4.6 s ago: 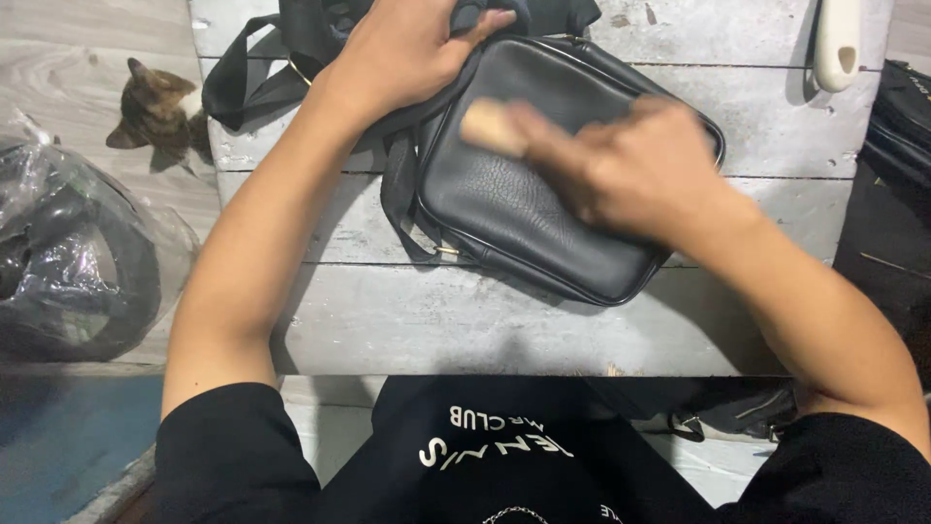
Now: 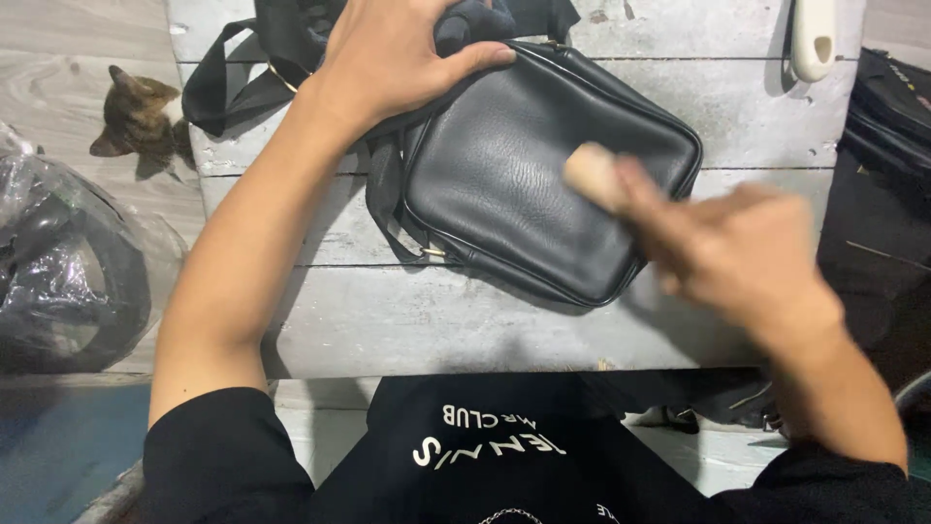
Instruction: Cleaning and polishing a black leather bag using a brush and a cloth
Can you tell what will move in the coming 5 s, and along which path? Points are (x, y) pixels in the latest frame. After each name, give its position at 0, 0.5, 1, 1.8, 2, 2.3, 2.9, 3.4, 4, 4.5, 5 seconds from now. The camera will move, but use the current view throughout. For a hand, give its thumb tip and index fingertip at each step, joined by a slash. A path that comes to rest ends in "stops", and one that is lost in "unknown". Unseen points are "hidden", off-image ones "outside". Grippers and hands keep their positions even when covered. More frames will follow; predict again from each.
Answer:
wooden bristle brush: (605, 182) (538, 242) (522, 192) (496, 99) (444, 201) (475, 128) (459, 185) (514, 93) (474, 211) (522, 112) (477, 227)
right hand: (671, 232)/(626, 172) (578, 271)/(545, 221) (560, 219)/(529, 178) (522, 131)/(508, 75) (489, 222)/(449, 179) (517, 159)/(489, 106) (502, 216)/(466, 162) (541, 129)/(526, 72) (545, 223)/(472, 195) (560, 145)/(541, 92) (523, 251)/(479, 206)

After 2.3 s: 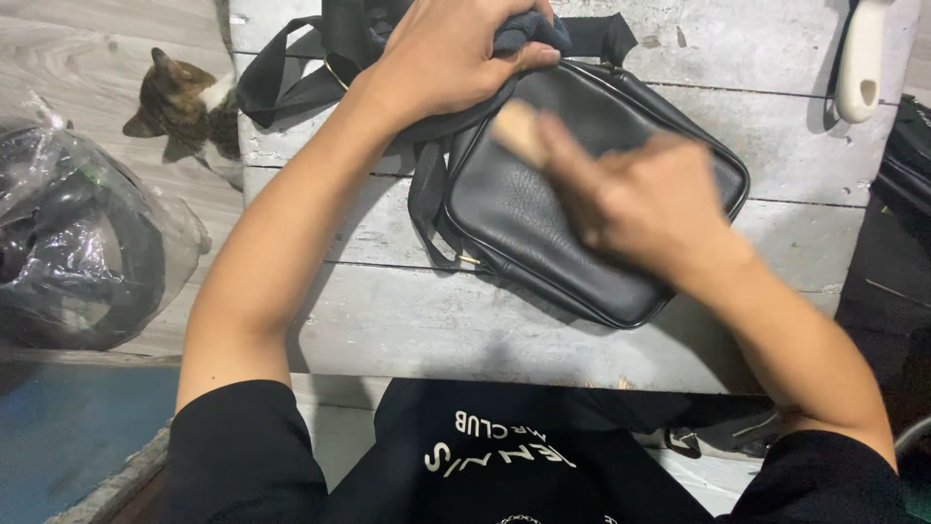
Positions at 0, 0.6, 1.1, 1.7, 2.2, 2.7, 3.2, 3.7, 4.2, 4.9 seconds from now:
wooden bristle brush: (525, 137) (503, 192) (568, 105) (515, 219) (574, 125) (517, 235) (617, 132) (545, 244) (628, 152) (611, 206)
right hand: (563, 171)/(542, 116) (542, 226)/(512, 170) (590, 143)/(582, 86) (583, 236)/(516, 202) (608, 160)/(595, 107) (560, 262)/(521, 214) (636, 169)/(630, 113) (590, 269)/(563, 224) (665, 185)/(645, 159) (684, 275)/(628, 219)

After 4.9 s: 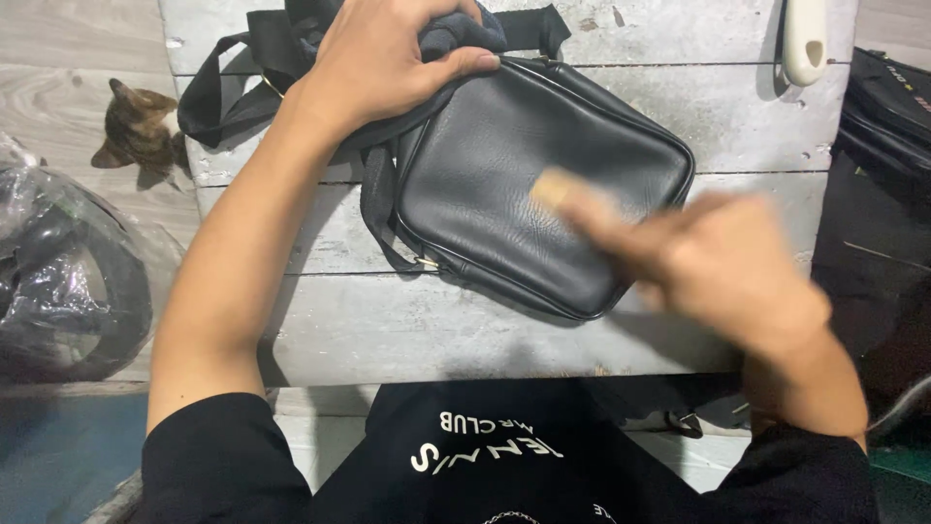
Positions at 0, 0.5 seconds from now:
wooden bristle brush: (564, 198) (541, 258)
left hand: (493, 60)/(474, 24) (497, 96)/(483, 40)
right hand: (643, 261)/(580, 210) (615, 259)/(537, 252)

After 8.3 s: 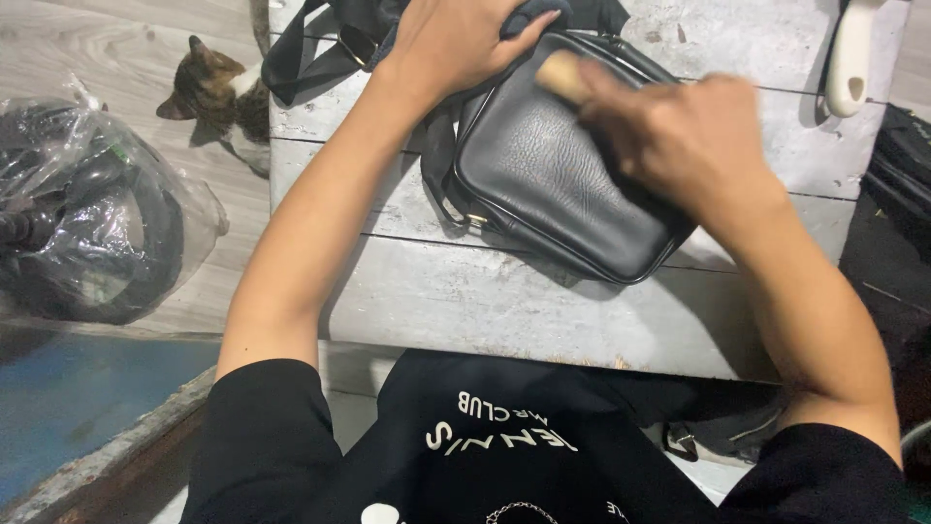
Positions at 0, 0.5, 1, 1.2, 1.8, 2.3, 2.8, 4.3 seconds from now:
black leather bag: (582, 160) (582, 160) (582, 160) (582, 160) (582, 160) (582, 160) (582, 160) (616, 119)
wooden bristle brush: (570, 80) (634, 104) (635, 94) (664, 80) (824, 66) (763, 59) (791, 76) (614, 317)
dark grey cloth: hidden (493, 43) (475, 97) (468, 116) (569, 134) (537, 158) (405, 47) (474, 56)
right hand: (602, 159)/(598, 120) (650, 133)/(652, 89) (650, 128)/(653, 84) (671, 116)/(684, 68) (792, 117)/(807, 74) (751, 114)/(765, 63) (719, 123)/(741, 120) (630, 259)/(614, 232)

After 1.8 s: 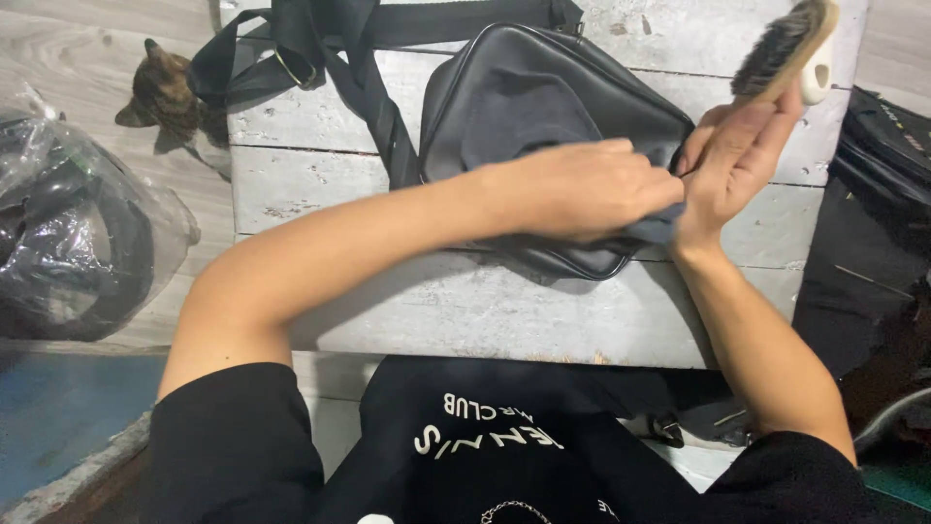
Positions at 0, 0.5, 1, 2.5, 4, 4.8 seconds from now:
black leather bag: (567, 148) (567, 148) (567, 148) (575, 117) (633, 101) (643, 96)
wooden bristle brush: (781, 55) (722, 50) (752, 66) (587, 315) (663, 230) (697, 231)
dark grey cloth: (535, 131) (504, 156) (363, 46) (432, 55) (318, 39) (322, 48)
left hand: (636, 193)/(639, 198) (526, 167)/(530, 171) (440, 56)/(436, 5) (492, 114)/(482, 17) (420, 49)/outside (326, 93)/(354, 68)
right hand: (752, 108)/(766, 63) (712, 106)/(724, 54) (683, 115)/(706, 111) (601, 255)/(584, 229) (631, 226)/(670, 216) (681, 206)/(685, 184)

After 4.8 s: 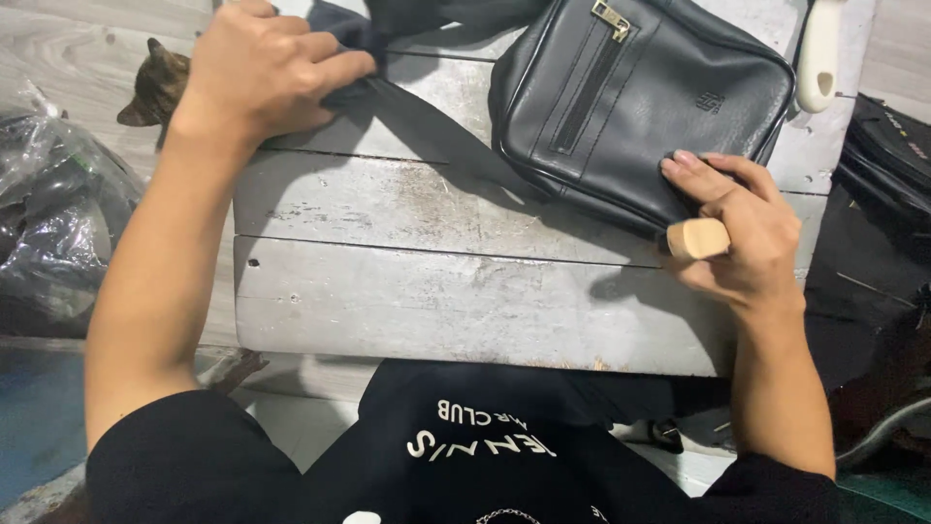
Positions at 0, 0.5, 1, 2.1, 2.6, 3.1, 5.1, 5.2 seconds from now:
black leather bag: (643, 105) (642, 114) (645, 117) (642, 105) (639, 108) (618, 120) (590, 140) (590, 141)
wooden bristle brush: (697, 240) (694, 247) (696, 250) (681, 244) (680, 247) (651, 273) (707, 46) (703, 45)
dark grey cloth: (320, 51) (315, 121) (355, 115) hidden (269, 40) (292, 32) hidden (419, 83)
left hand: (324, 96)/(352, 71) (364, 127)/(349, 114) (445, 62)/outside unknown
right hand: (680, 215)/(685, 193) (687, 215)/(680, 178) (678, 227)/(700, 231) (660, 224)/(690, 224) (662, 225)/(687, 224) (639, 249)/(667, 248) (684, 63)/(733, 78) (686, 65)/(731, 74)

